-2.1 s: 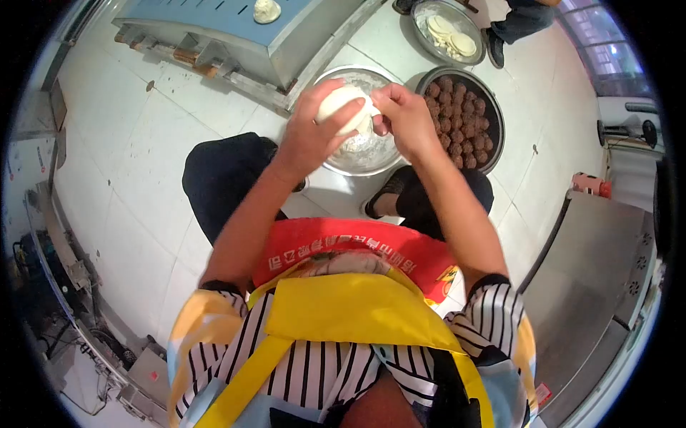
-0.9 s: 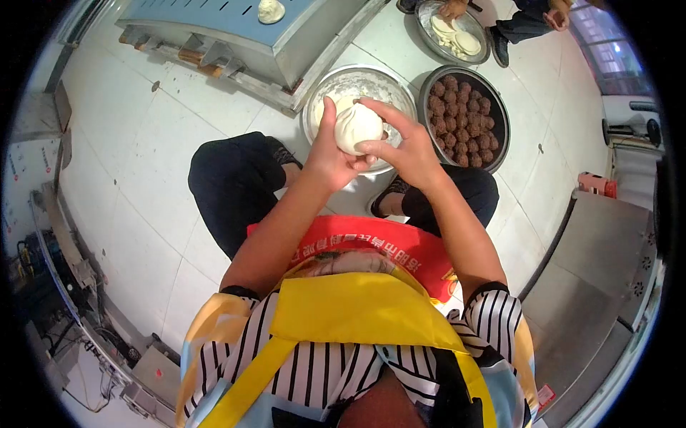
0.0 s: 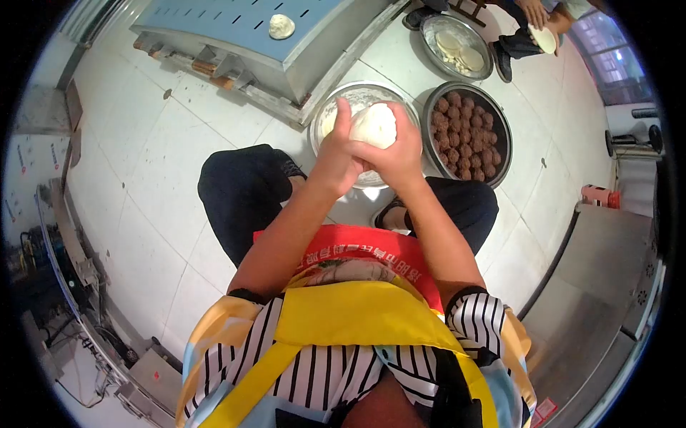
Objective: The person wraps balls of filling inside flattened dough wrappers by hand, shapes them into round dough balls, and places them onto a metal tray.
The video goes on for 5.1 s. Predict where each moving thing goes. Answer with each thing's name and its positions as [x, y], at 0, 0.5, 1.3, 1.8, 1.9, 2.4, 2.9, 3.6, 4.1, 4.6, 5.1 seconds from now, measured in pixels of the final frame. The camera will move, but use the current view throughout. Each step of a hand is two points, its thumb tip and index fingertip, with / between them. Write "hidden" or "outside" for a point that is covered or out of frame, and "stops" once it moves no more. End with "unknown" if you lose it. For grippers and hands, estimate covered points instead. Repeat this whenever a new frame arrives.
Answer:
white filled dough bun: [373, 127] [367, 135] [354, 142] [345, 139] [347, 140] [342, 143] [333, 144] [337, 127] outside outside [304, 1]
left hand: [339, 97]/[379, 113] [333, 97]/[379, 119] [329, 99]/[374, 117] [320, 102]/[362, 114] [318, 103]/[359, 112] [324, 134]/[352, 112] [305, 107]/[349, 115] [313, 91]/[348, 99] [311, 72]/[303, 59] [301, 75]/[287, 57] [308, 75]/[294, 57]
right hand: [346, 149]/[374, 105] [352, 160]/[351, 122] [337, 162]/[350, 114] [326, 159]/[338, 113] [325, 159]/[337, 112] [323, 154]/[330, 106] [327, 166]/[329, 118] [339, 147]/[327, 107] [314, 2]/outside [308, 2]/outside [312, 4]/outside

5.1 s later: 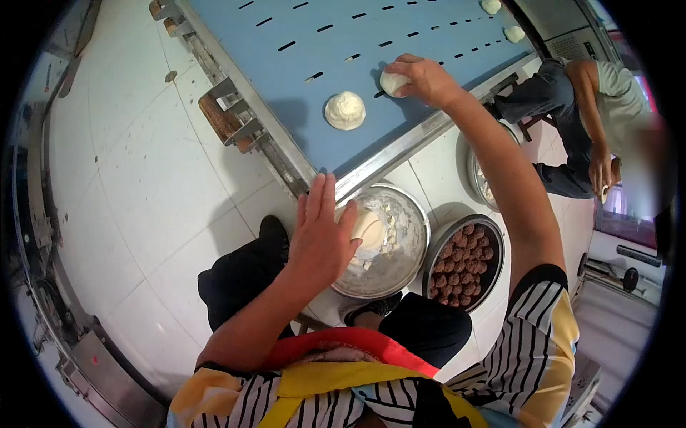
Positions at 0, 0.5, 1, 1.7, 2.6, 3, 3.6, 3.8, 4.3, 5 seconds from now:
white dough wrapper: [368, 229] [368, 229] [368, 229] [368, 229] [363, 228] [377, 271] [431, 328] [426, 301] [423, 295] [429, 339]
brown filling ball: hidden hidden hidden hidden hidden hidden hidden hidden [441, 297] [428, 341]
left hand: [358, 240]/[351, 201] [350, 239]/[346, 203] [351, 242]/[345, 204] [364, 263]/[365, 224] [343, 293]/[350, 261] [355, 297]/[364, 268] [426, 315]/[432, 299] [420, 298]/[429, 282] [416, 281]/[430, 279] [427, 328]/[440, 318]
right hand: [402, 92]/[387, 68] [400, 96]/[384, 74] [382, 90]/[388, 66] [544, 24]/[549, 9] [374, 233]/[374, 226] [388, 277]/[386, 273] [436, 340]/[455, 326] [482, 297]/[484, 294] [433, 296]/[447, 295] [423, 354]/[442, 336]

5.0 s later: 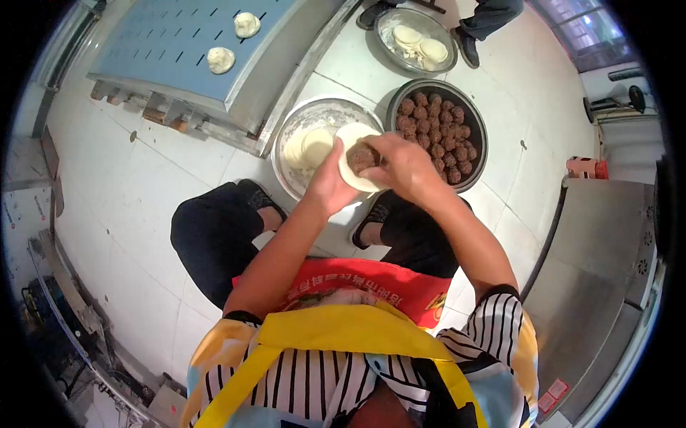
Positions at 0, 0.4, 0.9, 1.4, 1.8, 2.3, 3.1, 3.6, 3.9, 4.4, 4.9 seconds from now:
white dough wrapper: [361, 157] [324, 200] [321, 212] [323, 215] [321, 216] [319, 213] [313, 199] [315, 197] [311, 199] [313, 202] [308, 216]
brown filling ball: [361, 158] [324, 184] [323, 193] [328, 196] [326, 195] [323, 196] [320, 190] [323, 188] [319, 190] [320, 190] [318, 200]
left hand: [339, 139]/[364, 135] [322, 192]/[328, 164] [326, 196]/[323, 171] [330, 196]/[328, 170] [326, 192]/[325, 171] [326, 192]/[323, 173] [317, 186]/[315, 168] [317, 179]/[315, 160] [316, 187]/[316, 171] [320, 184]/[325, 173] [323, 193]/[332, 177]
right hand: [367, 176]/[369, 144] [363, 162]/[361, 166] [341, 173]/[343, 171] [341, 180]/[345, 177] [338, 188]/[341, 182] [335, 193]/[339, 187] [334, 190]/[337, 187] [333, 187]/[341, 177] [333, 199]/[335, 187] [332, 193]/[337, 185] [327, 205]/[332, 194]

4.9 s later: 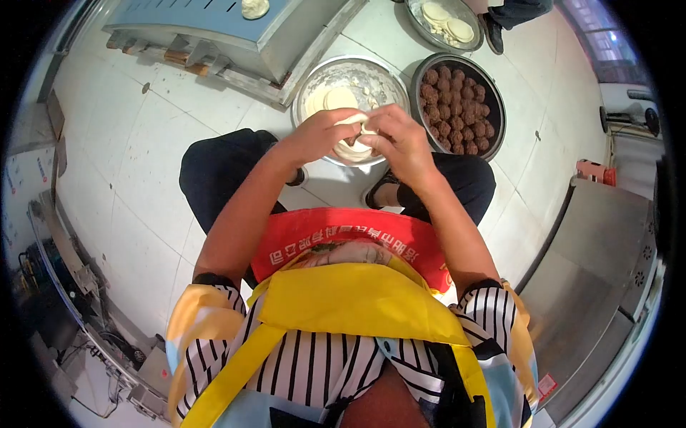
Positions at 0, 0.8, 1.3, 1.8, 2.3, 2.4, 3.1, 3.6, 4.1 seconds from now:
white dough wrapper: [353, 138] [357, 124] [351, 116] [348, 119] [342, 134] [339, 139] [345, 123] [357, 123] [365, 112]
left hand: [360, 128]/[368, 118] [347, 109]/[354, 106] [319, 87]/[353, 93] [324, 77]/[358, 88] [337, 77]/[358, 107] [346, 81]/[359, 121] [337, 80]/[364, 96] [349, 79]/[377, 106] [336, 73]/[366, 79]
right hand: [363, 140]/[369, 130] [368, 118]/[371, 112] [358, 116]/[363, 109] [358, 117]/[360, 109] [346, 141]/[350, 126] [345, 148]/[348, 129] [329, 150]/[349, 93] [345, 116]/[344, 101] [336, 105]/[345, 84]

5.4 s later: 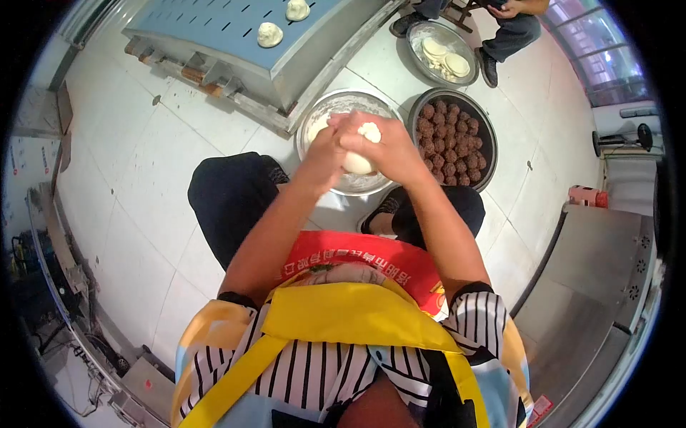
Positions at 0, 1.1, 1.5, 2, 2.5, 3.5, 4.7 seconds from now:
white dough wrapper: [362, 147] [356, 151] [360, 147] [361, 152] [352, 140] [347, 116] [373, 138]
left hand: [348, 109]/[371, 123] [345, 116]/[364, 128] [344, 116]/[363, 121] [347, 118]/[364, 130] [333, 115]/[346, 118] [360, 124]/[347, 92] [342, 103]/[378, 115]
right hand: [340, 140]/[338, 127] [338, 145]/[336, 140] [343, 143]/[342, 127] [348, 144]/[340, 135] [344, 145]/[372, 124] [372, 110]/[378, 114] [353, 168]/[366, 114]

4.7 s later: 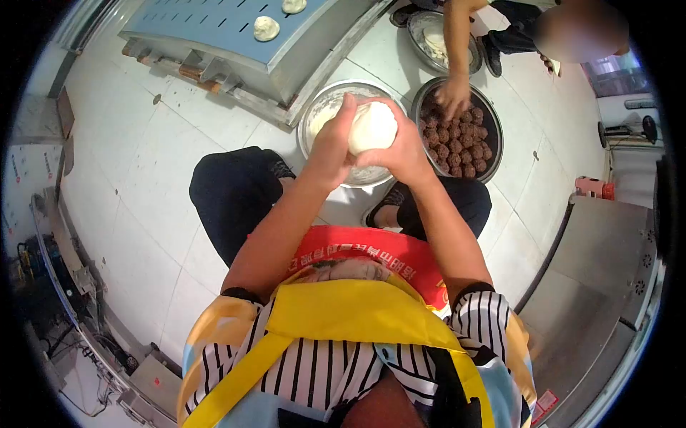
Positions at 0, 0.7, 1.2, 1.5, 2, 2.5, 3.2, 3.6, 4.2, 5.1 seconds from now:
white dough wrapper: [372, 128] [366, 120] [359, 123] [361, 118] [365, 129] [363, 152] [325, 100] [316, 115] [328, 109] outside
left hand: [339, 93]/[377, 105] [330, 85]/[373, 103] [321, 85]/[379, 109] [322, 85]/[377, 100] [328, 88]/[375, 101] [324, 97]/[379, 108] [284, 83]/[327, 82] [281, 82]/[326, 85] [297, 67]/[340, 75] [296, 60]/[283, 47]
right hand: [352, 160]/[364, 104] [341, 138]/[356, 100] [338, 152]/[347, 109] [339, 145]/[349, 97] [339, 153]/[347, 101] [345, 183]/[347, 110] [298, 125]/[312, 78] [293, 139]/[297, 82] [339, 133]/[323, 90] outside

